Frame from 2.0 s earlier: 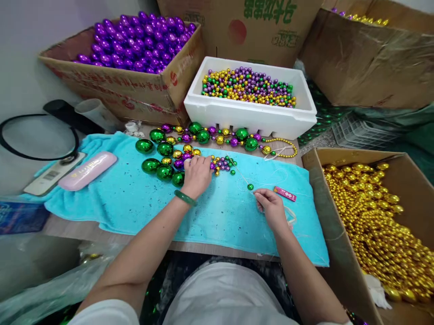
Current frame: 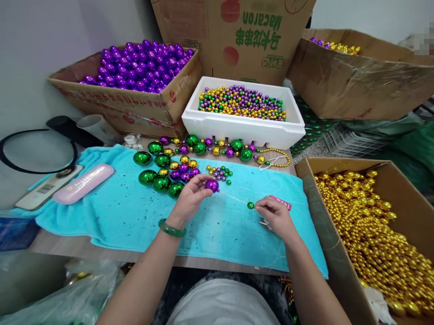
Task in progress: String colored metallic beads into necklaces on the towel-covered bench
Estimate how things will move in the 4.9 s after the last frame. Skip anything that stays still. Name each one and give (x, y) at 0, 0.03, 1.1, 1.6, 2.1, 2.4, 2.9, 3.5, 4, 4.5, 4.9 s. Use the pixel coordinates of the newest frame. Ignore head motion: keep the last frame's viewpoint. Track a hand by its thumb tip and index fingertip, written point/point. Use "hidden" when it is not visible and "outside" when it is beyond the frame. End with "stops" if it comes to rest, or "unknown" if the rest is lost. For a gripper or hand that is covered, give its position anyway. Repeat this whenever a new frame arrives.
beading needle with white thread: (237, 200) (237, 199) (236, 202) (233, 200) (230, 192) (235, 192) (229, 195) (229, 198) (227, 190) (215, 197) (210, 201)
small green bead: (250, 205) (250, 205) (246, 207) (244, 207) (244, 202) (248, 202) (245, 206) (239, 205) (241, 203) (234, 209) (233, 213)
medium purple bead: (212, 186) (212, 186) (211, 189) (210, 187) (236, 194) (240, 194) (236, 199) (230, 199) (234, 195) (225, 203) (222, 207)
small gold bead: hidden hidden hidden hidden hidden (216, 183) (207, 176) (219, 190) (227, 188) (216, 198) (213, 202)
left hand: (214, 189)/(211, 178) (214, 190)/(211, 178) (214, 195)/(209, 182) (209, 190)/(209, 178) (217, 193)/(219, 186) (218, 186)/(218, 181) (206, 178)/(207, 174) (220, 192)/(218, 186) (187, 193)/(178, 182) (166, 185)/(176, 183) (171, 182)/(179, 182)
right hand: (255, 206)/(255, 209) (255, 206)/(255, 209) (250, 209)/(250, 211) (247, 210)/(248, 211) (247, 205)/(247, 206) (252, 207)/(252, 208) (250, 209)/(250, 212) (243, 207)/(244, 209) (244, 207)/(245, 207) (237, 212)/(239, 214) (236, 215)/(238, 217)

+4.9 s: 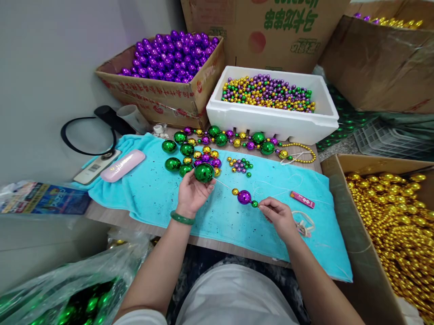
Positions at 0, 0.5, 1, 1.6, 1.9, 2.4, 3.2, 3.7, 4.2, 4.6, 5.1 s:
beading needle with white thread: (233, 190) (234, 191) (240, 191) (236, 182) (212, 173) (246, 180) (245, 183) (239, 184) stops
small green bead: (254, 204) (253, 202) (258, 200) (270, 200) (275, 201) hidden hidden hidden hidden hidden hidden
medium purple bead: (244, 197) (242, 196) (251, 196) hidden hidden hidden (264, 197) stops
small gold bead: (235, 191) (234, 190) (244, 193) hidden hidden hidden (255, 194) (255, 194) hidden hidden hidden
large green bead: (204, 173) (217, 180) (232, 187) (238, 190) (240, 190) (247, 201) stops
small purple bead: hidden hidden hidden hidden hidden hidden (223, 157) (215, 159) (251, 192) stops
left hand: (196, 169)/(204, 170) (209, 178)/(214, 168) (225, 189)/(227, 174) (223, 173)/(226, 173) (201, 165)/(206, 167) (232, 162)/(235, 162) (221, 156)/(224, 154) (214, 159)/(216, 157) (221, 176)/(220, 168) (214, 169)/(213, 161) (210, 168)/(210, 160)
right hand: (259, 206)/(259, 209) (258, 204)/(258, 208) (259, 202)/(258, 199) (248, 192)/(241, 186) (241, 188)/(236, 186) (255, 191)/(253, 192) (261, 197)/(258, 197) (255, 198)/(252, 198) (256, 196)/(253, 196) (259, 197)/(257, 198) (259, 197)/(257, 198)

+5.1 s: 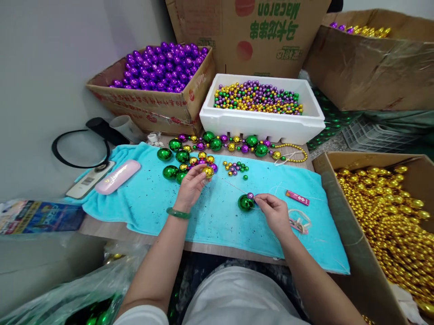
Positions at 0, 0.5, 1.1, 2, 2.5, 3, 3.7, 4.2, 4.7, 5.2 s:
beading needle with white thread: (237, 188) (236, 189) (234, 189) (233, 189) (234, 193) (247, 184) (238, 186) (232, 186) (244, 179) (234, 189)
small purple bead: (250, 196) (247, 197) (248, 197) (247, 197) (248, 199) (257, 193) (250, 195) (241, 196) (251, 191) (246, 198)
medium gold bead: (208, 172) (213, 174) (214, 177) (232, 188) (237, 194) (248, 185) (241, 188) (234, 188) (245, 181) (236, 191)
small green bead: (245, 177) (245, 177) (245, 177) (245, 177) (233, 171) (220, 165) (213, 167) (226, 181) (240, 174) (227, 185)
left hand: (206, 173)/(206, 166) (212, 176)/(210, 164) (212, 180)/(208, 164) (222, 185)/(222, 171) (251, 182)/(253, 183) (219, 167)/(219, 162) (213, 170)/(211, 162) (227, 183)/(223, 171) (208, 177)/(208, 168) (209, 175)/(205, 164)
right hand: (256, 199)/(255, 200) (251, 199)/(250, 200) (252, 199)/(251, 200) (251, 199)/(249, 200) (251, 200)/(249, 202) (262, 196)/(260, 198) (255, 197)/(254, 199) (243, 198)/(245, 201) (254, 194)/(255, 197) (250, 200)/(250, 203)

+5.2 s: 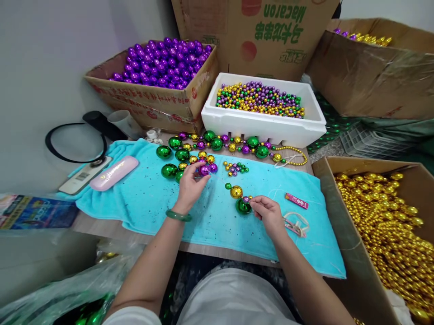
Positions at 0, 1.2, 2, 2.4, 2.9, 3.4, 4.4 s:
beading needle with white thread: (234, 190) (229, 191) (228, 192) (224, 190) (220, 188) (216, 182) (213, 176)
small purple bead: (246, 200) (243, 201) (241, 202) (237, 200) hidden hidden (229, 189)
medium gold bead: (236, 192) (233, 192) (232, 194) (230, 194) (228, 193) (224, 188) (222, 184)
small green bead: (228, 186) (225, 187) (225, 189) (223, 188) (221, 186) (219, 184) (216, 179)
medium purple bead: (203, 171) (206, 175) (202, 178) (197, 179) (189, 184) (185, 173) (189, 161)
left hand: (210, 175)/(206, 163) (207, 177)/(204, 168) (207, 182)/(200, 166) (205, 186)/(196, 170) (203, 197)/(191, 175) (188, 177)/(187, 160) (195, 170)/(187, 150)
right hand: (250, 202)/(250, 204) (247, 203)/(247, 205) (243, 203)/(243, 205) (238, 201)/(240, 203) (233, 198)/(235, 199) (230, 195)/(232, 195) (229, 189)/(230, 190)

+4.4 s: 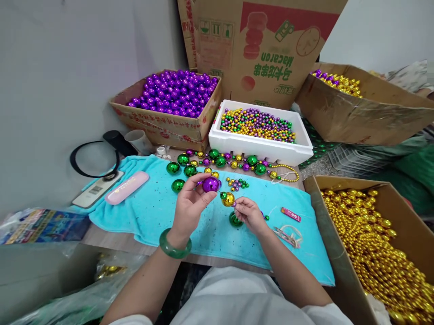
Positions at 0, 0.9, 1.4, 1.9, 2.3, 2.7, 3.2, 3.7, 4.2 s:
beading needle with white thread: (221, 193) (223, 192) (226, 194) (227, 193) (228, 194) (225, 190) (215, 178) (223, 182) (224, 192)
medium purple bead: (211, 185) (208, 182) (209, 183) (210, 183) (215, 186) (217, 184) (220, 198) (226, 198) (220, 204)
left hand: (216, 192)/(209, 176) (216, 187)/(206, 173) (214, 185)/(208, 175) (216, 186)/(209, 175) (221, 193)/(215, 177) (217, 184)/(217, 175) (210, 171)/(212, 172) (220, 183)/(220, 173) (226, 192)/(224, 187)
right hand: (235, 205)/(236, 205) (240, 203)/(240, 204) (242, 203)/(242, 204) (242, 202)/(243, 203) (244, 202)/(243, 204) (240, 200)/(240, 199) (237, 193)/(234, 189) (225, 188)/(222, 189) (228, 190)/(221, 183)

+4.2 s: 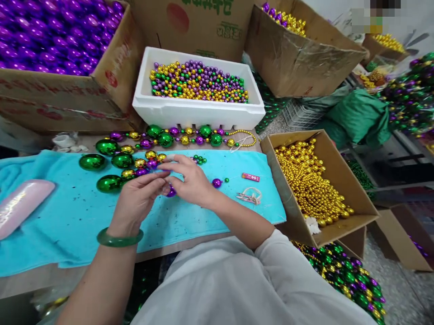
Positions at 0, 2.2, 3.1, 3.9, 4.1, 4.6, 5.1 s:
beading needle with white thread: (163, 179) (110, 163) (212, 167) (198, 174) (197, 175) (194, 176) (191, 177)
medium purple bead: (170, 191) (181, 180) stops
small gold bead: hidden hidden (179, 158) (171, 154) (164, 156) (158, 156) (169, 164)
left hand: (165, 179)/(163, 173) (103, 153)/(102, 149) (175, 155)/(179, 155) (167, 153)/(170, 149) (162, 155)/(164, 151) (156, 154)/(156, 152) (169, 162)/(166, 155)
right hand: (170, 174)/(157, 168) (244, 149)/(242, 148) (211, 183)/(211, 183) (211, 185)/(211, 185) (210, 185)/(209, 185) (208, 187)/(207, 187) (206, 187)/(206, 187)

